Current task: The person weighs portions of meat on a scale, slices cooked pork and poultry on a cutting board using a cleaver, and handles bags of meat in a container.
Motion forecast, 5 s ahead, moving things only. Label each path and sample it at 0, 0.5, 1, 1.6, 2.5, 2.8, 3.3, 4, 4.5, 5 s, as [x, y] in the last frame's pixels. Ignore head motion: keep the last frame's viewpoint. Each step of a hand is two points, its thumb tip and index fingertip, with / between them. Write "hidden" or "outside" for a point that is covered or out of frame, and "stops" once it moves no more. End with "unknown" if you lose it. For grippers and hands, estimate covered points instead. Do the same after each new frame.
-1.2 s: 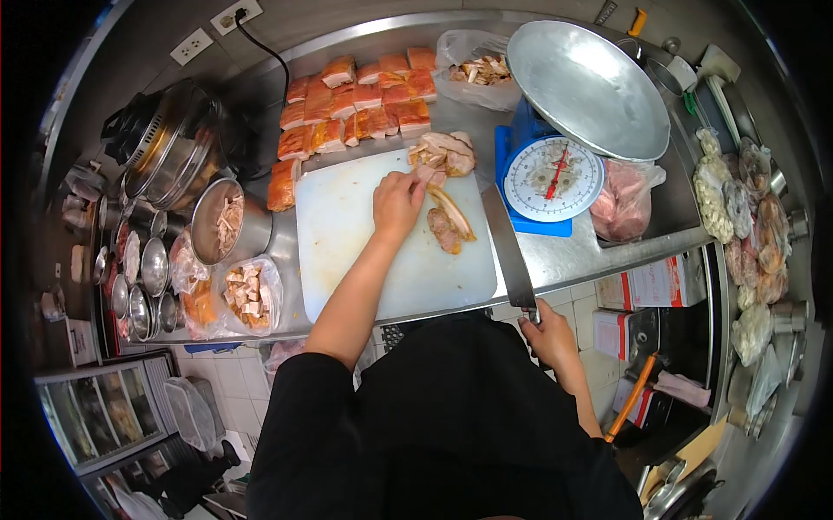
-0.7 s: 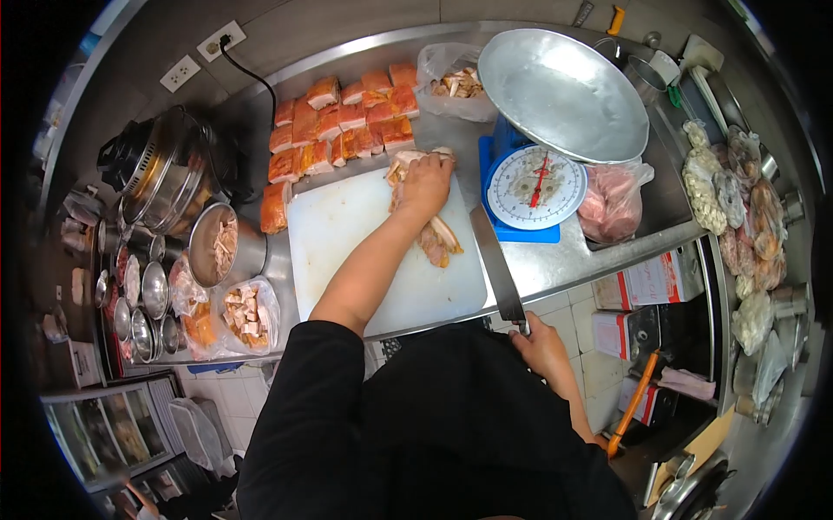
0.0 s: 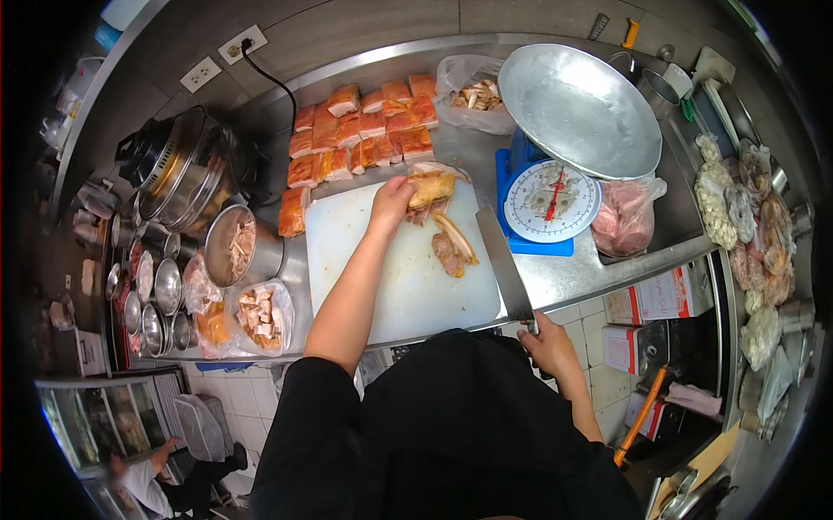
steel cleaver: [505, 269] [521, 275] [524, 282] [530, 285] [523, 263] [461, 266] [385, 274] [315, 356] [261, 381] [288, 407]
pale cooked poultry slice: [442, 169] [446, 168] [443, 167] [449, 192] [450, 182] [450, 182] [450, 182] hidden hidden hidden
brownish cooked meat chunk: [448, 255] [448, 255] [448, 255] [448, 255] [456, 239] hidden hidden hidden hidden hidden
left hand: [417, 179]/[419, 179] [435, 163]/[425, 153] [440, 167]/[431, 159] [447, 202]/[450, 184] [459, 259]/[448, 251] [366, 307]/[362, 310] [386, 441]/[392, 447] [339, 424]/[344, 428] [336, 458]/[342, 462] [287, 418]/[279, 418]
right hand: [521, 331]/[526, 318] [531, 339]/[536, 331] [531, 346]/[538, 338] [536, 347]/[543, 343] [535, 329]/[538, 319] [502, 321]/[509, 311] [424, 309]/[430, 296] [345, 390]/[352, 378] [291, 398]/[291, 390] [299, 435]/[305, 430]

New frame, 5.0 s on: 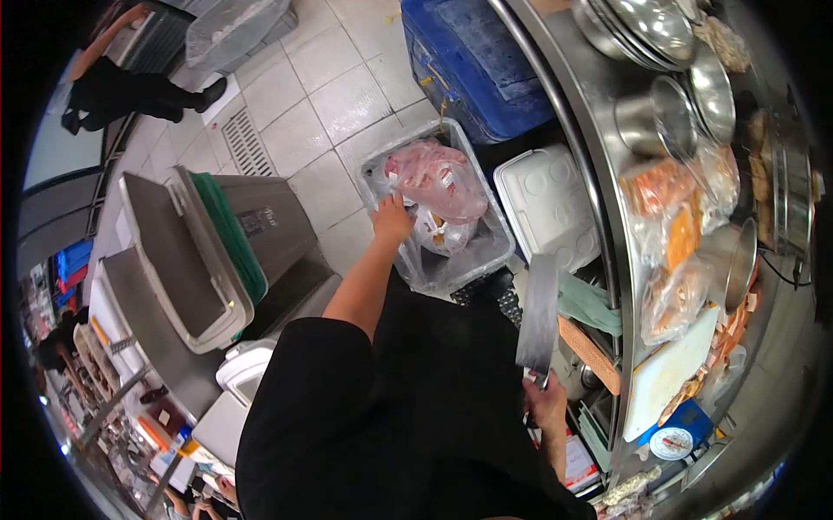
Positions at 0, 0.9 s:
steel cleaver: [538, 318] [520, 303]
left hand: [415, 216]/[399, 194] [444, 199]/[428, 189]
right hand: [527, 376]/[532, 373] [514, 347]/[517, 345]

